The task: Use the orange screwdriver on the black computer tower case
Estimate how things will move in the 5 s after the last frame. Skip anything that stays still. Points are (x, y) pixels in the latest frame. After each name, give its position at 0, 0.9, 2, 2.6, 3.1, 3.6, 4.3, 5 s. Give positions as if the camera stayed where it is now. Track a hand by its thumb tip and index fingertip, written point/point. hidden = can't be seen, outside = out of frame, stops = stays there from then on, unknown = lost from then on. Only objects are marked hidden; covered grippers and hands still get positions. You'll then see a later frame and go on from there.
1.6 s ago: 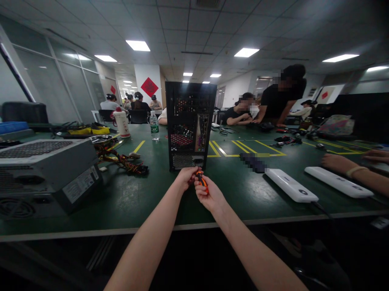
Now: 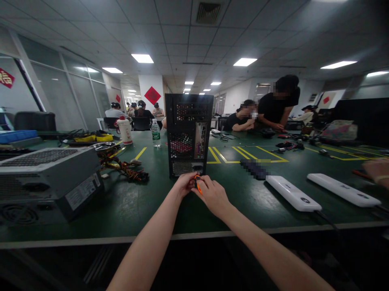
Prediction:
orange and black screwdriver: (199, 186) (197, 190) (200, 185) (197, 183) (194, 179) (194, 179) (198, 181) (199, 180)
right hand: (196, 189)/(198, 184) (196, 193)/(192, 185) (197, 188)/(196, 182) (196, 191)/(192, 185) (192, 197)/(185, 188) (195, 193)/(189, 187) (197, 191)/(194, 185) (199, 190)/(197, 184)

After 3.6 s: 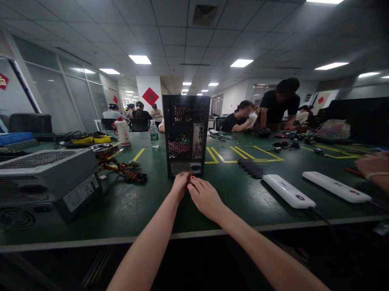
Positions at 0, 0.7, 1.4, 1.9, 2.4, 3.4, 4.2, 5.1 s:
orange and black screwdriver: (192, 179) (196, 180) (197, 180) (197, 184) (197, 180) (197, 179) (199, 183) (197, 180)
right hand: (193, 193)/(187, 186) (195, 190)/(192, 185) (197, 189)/(195, 184) (196, 188)/(196, 182) (197, 188)/(196, 182) (197, 186)/(197, 182) (198, 186)/(200, 182) (198, 188)/(197, 181)

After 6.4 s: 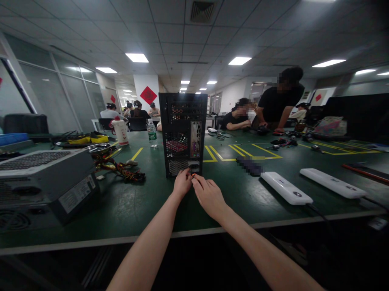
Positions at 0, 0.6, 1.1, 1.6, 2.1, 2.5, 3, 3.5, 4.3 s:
orange and black screwdriver: (195, 178) (197, 179) (196, 179) (199, 184) (198, 184) (199, 183) (196, 183) (198, 185) (195, 186)
left hand: (189, 175)/(191, 169) (195, 173)/(196, 175) (196, 172)/(195, 176) (195, 175)/(196, 175) (196, 174)/(195, 176) (196, 174)/(196, 175) (196, 173)/(194, 176) (196, 175)/(197, 175) (196, 172)/(193, 176)
right hand: (197, 188)/(192, 180) (197, 191)/(192, 182) (195, 189)/(194, 182) (194, 187)/(201, 184) (198, 186)/(198, 183) (198, 187)/(199, 183) (194, 191)/(192, 186) (197, 188)/(196, 185) (194, 190)/(192, 186)

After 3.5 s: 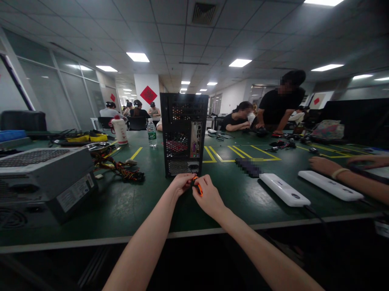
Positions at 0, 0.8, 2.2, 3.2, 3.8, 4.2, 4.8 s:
left hand: (195, 176)/(196, 176) (195, 172)/(192, 176) (188, 172)/(189, 167) stops

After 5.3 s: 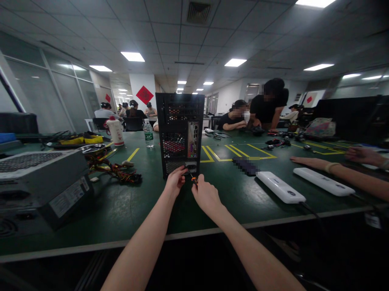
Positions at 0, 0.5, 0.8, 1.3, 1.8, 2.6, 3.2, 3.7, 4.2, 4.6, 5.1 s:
orange and black screwdriver: (195, 181) (195, 182) (197, 185) (196, 186) (193, 178) (196, 184) (195, 183) (199, 181) (207, 178) stops
left hand: (185, 171)/(184, 166) (186, 171)/(184, 166) (188, 171)/(187, 169) (194, 175)/(194, 176) (193, 171)/(193, 174) (189, 172)/(189, 169) stops
right hand: (196, 185)/(198, 181) (193, 184)/(197, 184) (195, 179)/(197, 184) (191, 191)/(194, 183) (196, 183)/(194, 179) (195, 186)/(196, 180) (196, 186)/(192, 179) (199, 184)/(197, 177) (207, 181)/(205, 176) stops

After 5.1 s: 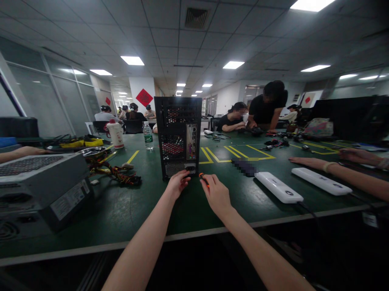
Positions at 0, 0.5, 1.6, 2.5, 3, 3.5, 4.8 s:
left hand: (188, 173)/(187, 170) (188, 173)/(187, 170) (189, 173)/(187, 170) (186, 173)/(185, 170) (163, 164)/(163, 160) (162, 166)/(162, 162) (184, 176)/(185, 174)

